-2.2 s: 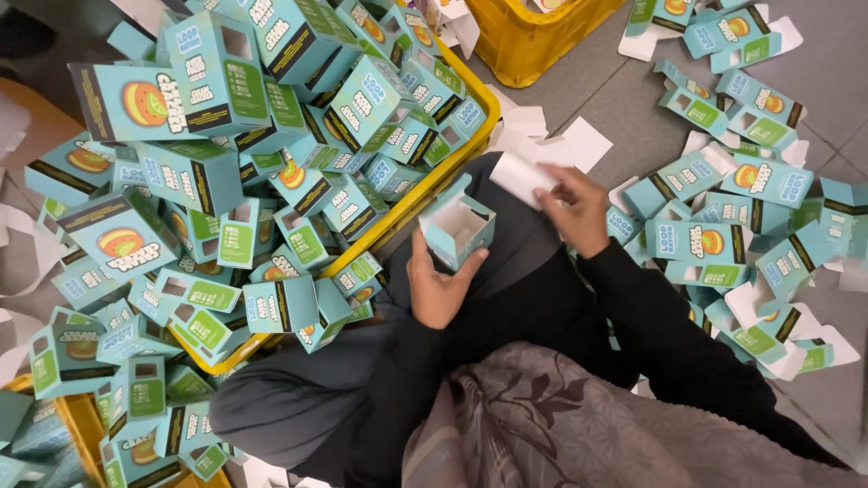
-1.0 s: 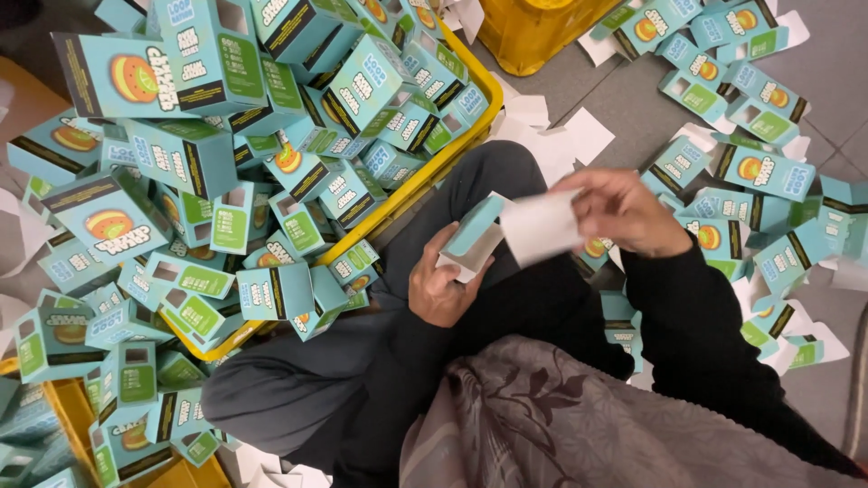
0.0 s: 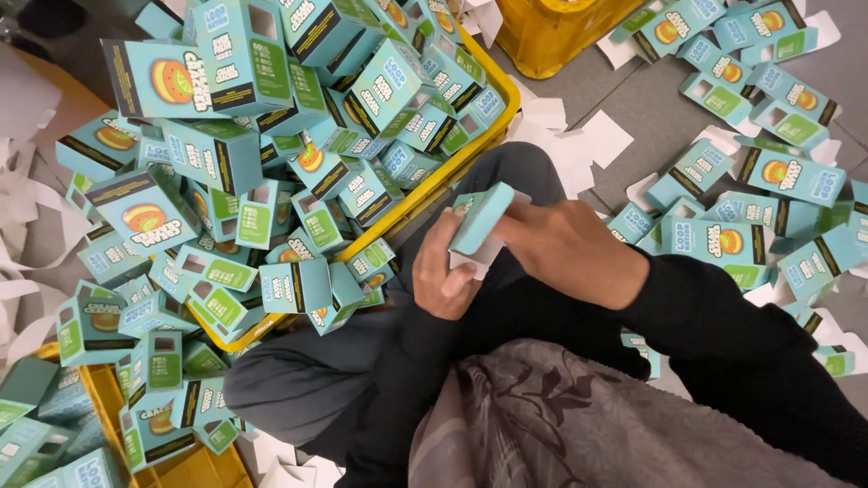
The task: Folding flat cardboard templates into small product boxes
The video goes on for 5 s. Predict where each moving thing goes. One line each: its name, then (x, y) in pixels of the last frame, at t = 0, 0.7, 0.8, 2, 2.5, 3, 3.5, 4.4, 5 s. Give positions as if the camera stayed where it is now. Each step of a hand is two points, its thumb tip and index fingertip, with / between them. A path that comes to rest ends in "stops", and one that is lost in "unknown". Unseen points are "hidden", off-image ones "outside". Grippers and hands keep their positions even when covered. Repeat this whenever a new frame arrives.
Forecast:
teal cardboard product box: (480, 228) (459, 237) (455, 239) (475, 275) (481, 278) (477, 275) stops
left hand: (494, 253)/(465, 239) (480, 265)/(455, 278) (476, 278)/(455, 285) (476, 284)/(455, 264) (488, 302)/(462, 273) (495, 292)/(437, 254) (469, 268)/(425, 237) (467, 265)/(446, 226) (456, 263)/(451, 241)
right hand: (507, 228)/(483, 229) (471, 234)/(479, 246) (460, 246)/(480, 243) (494, 287)/(489, 249) (489, 291)/(503, 276) (490, 276)/(478, 252) (498, 250)/(466, 236) (510, 249)/(488, 243) (487, 277)/(478, 242)

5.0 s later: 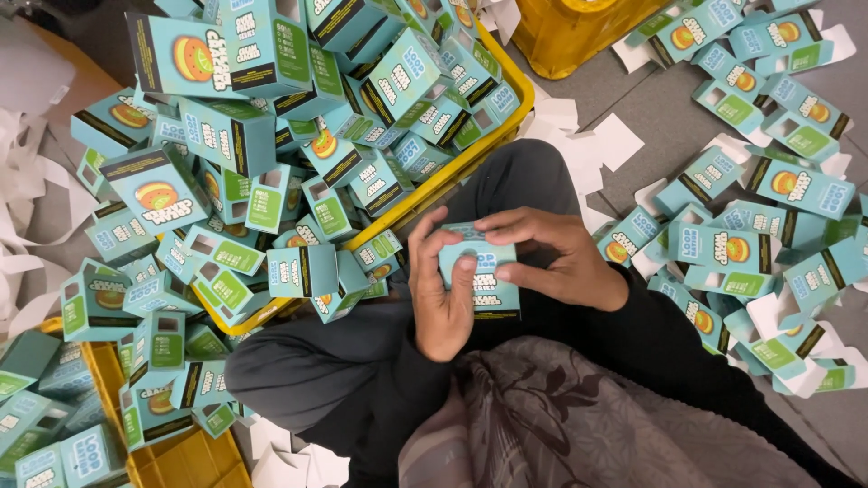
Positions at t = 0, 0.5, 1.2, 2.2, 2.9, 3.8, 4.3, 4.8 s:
teal cardboard product box: (480, 272) (467, 278) (26, 366) hidden hidden hidden hidden hidden
teal cardboard product box: (697, 180) (697, 180) (697, 180) (672, 198) (720, 104) (418, 215) (433, 235) (444, 259)
left hand: (466, 256)/(461, 233) (445, 259)/(443, 248) (63, 350)/outside (397, 343)/(400, 368) (406, 334)/(396, 324) (476, 254)/(416, 197) (449, 241)/(367, 189) (429, 231)/(421, 218)
right hand: (496, 272)/(488, 236) (484, 263)/(472, 230) (491, 230)/(483, 217) (645, 178)/(696, 150) (731, 158)/(705, 103) (438, 271)/(433, 212) (452, 246)/(448, 174) (458, 216)/(449, 196)

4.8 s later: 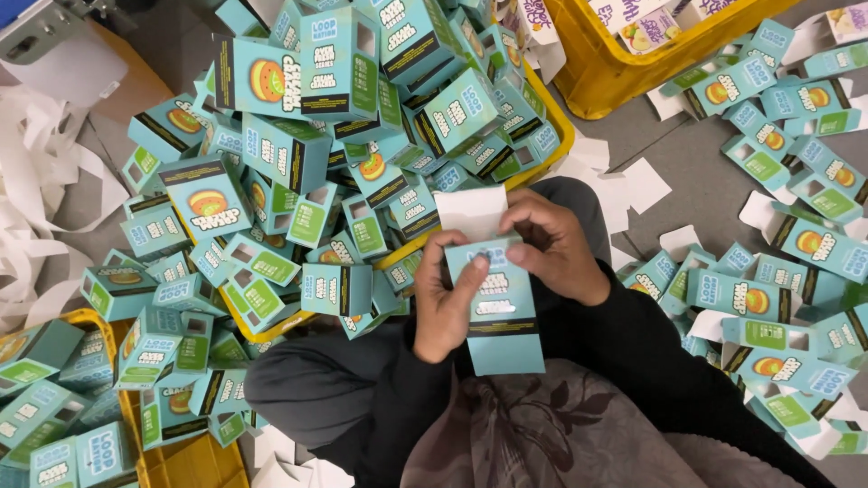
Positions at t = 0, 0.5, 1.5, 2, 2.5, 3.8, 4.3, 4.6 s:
teal cardboard product box: (494, 287) (499, 261) (493, 271) (495, 273) (492, 273) (565, 246) (556, 243) (559, 225)
white cardboard insert: hidden hidden hidden hidden hidden (616, 157) (573, 150) (637, 121)
left hand: (479, 258)/(469, 244) (427, 244)/(456, 205) (522, 297)/(434, 228) (522, 302)/(427, 233) (519, 297)/(434, 231) (577, 260)/(550, 229) (584, 265)/(544, 235) (580, 258)/(539, 221)
right hand: (509, 246)/(499, 226) (511, 283)/(508, 223) (512, 255)/(498, 232) (508, 238)/(501, 229) (487, 274)/(476, 236) (627, 150)/(627, 137) (578, 169)/(583, 136) (634, 134)/(651, 114)

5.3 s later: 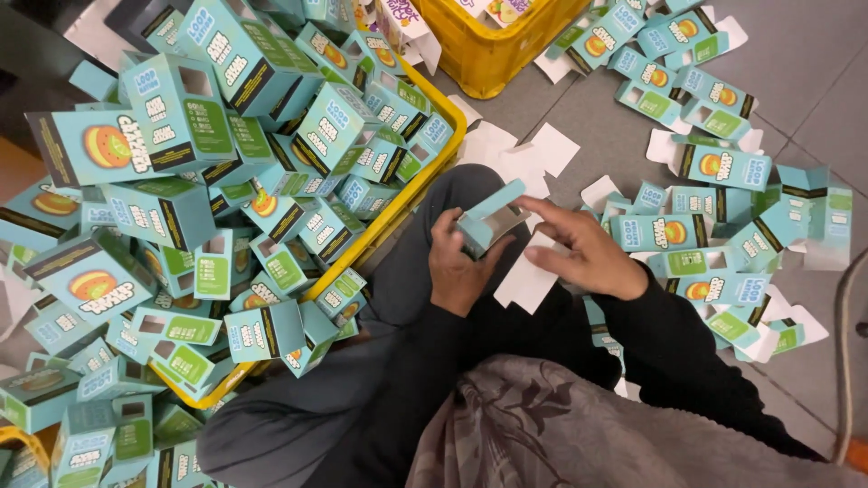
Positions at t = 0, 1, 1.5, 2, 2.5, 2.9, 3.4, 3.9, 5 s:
teal cardboard product box: (490, 221) (498, 231) (498, 230) (489, 222) (484, 222) (494, 230) (496, 237) (498, 239) (491, 229)
white cardboard insert: (530, 274) (533, 272) (529, 237) (548, 225) (517, 221) (503, 247) hidden hidden hidden
left hand: (511, 239)/(461, 225) (511, 239)/(485, 245) (506, 244)/(486, 237) (511, 241)/(479, 232) (513, 242)/(469, 228) (512, 242)/(486, 241) (507, 248)/(495, 249) (499, 245)/(495, 262) (508, 252)/(473, 231)
right hand: (534, 249)/(516, 200) (528, 234)/(511, 233) (520, 204)/(518, 215) (566, 173)/(574, 181) (527, 233)/(514, 212) (516, 245)/(505, 243) (517, 248)/(511, 243) (506, 252)/(514, 266) (521, 214)/(523, 195)

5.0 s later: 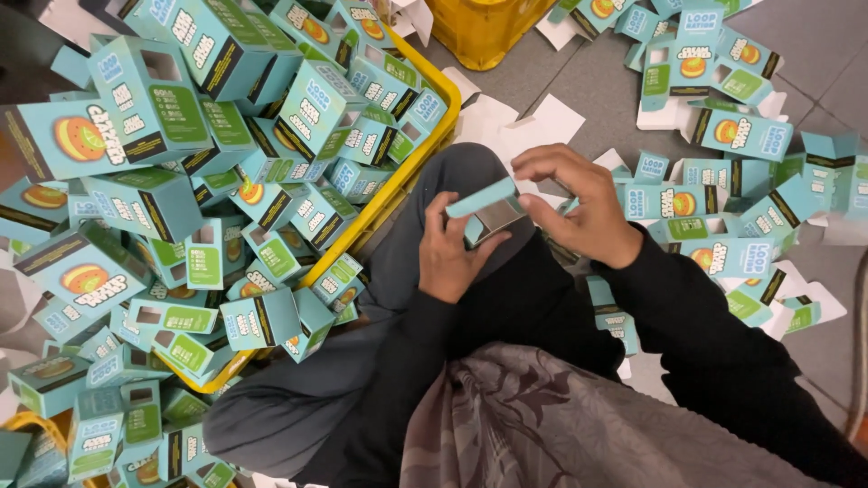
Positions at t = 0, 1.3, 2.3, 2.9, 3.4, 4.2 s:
left hand: (507, 235)/(469, 214) (521, 223)/(440, 194) (513, 235)/(447, 182) (513, 234)/(438, 182) (512, 235)/(445, 182) (512, 232)/(451, 179)
right hand: (516, 197)/(518, 176) (485, 189)/(486, 175) (491, 188)/(466, 181) (493, 183)/(470, 177) (484, 188)/(473, 176) (491, 181)/(475, 172)

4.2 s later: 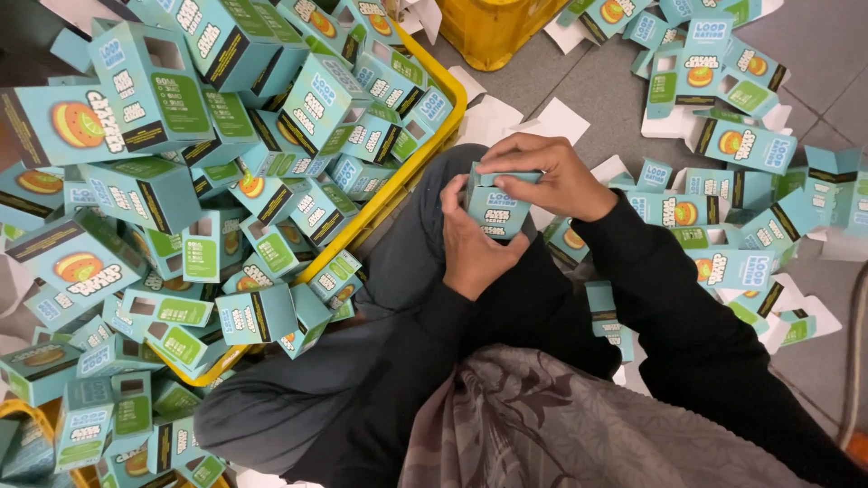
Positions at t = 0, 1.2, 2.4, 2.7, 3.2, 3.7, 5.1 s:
teal cardboard product box: (500, 201) (492, 200) (490, 202) (491, 200) (491, 202) (490, 208) (454, 248)
left hand: (518, 231)/(457, 177) (512, 229)/(436, 168) (513, 229)/(476, 182) (514, 227)/(467, 175) (516, 229)/(472, 181) (516, 231)/(473, 199) (446, 248)/(420, 227)
right hand: (498, 180)/(483, 170) (529, 181)/(507, 177) (498, 202)/(489, 183) (500, 201)/(504, 180) (498, 200)/(491, 182) (499, 208)/(490, 196) (454, 261)/(440, 229)

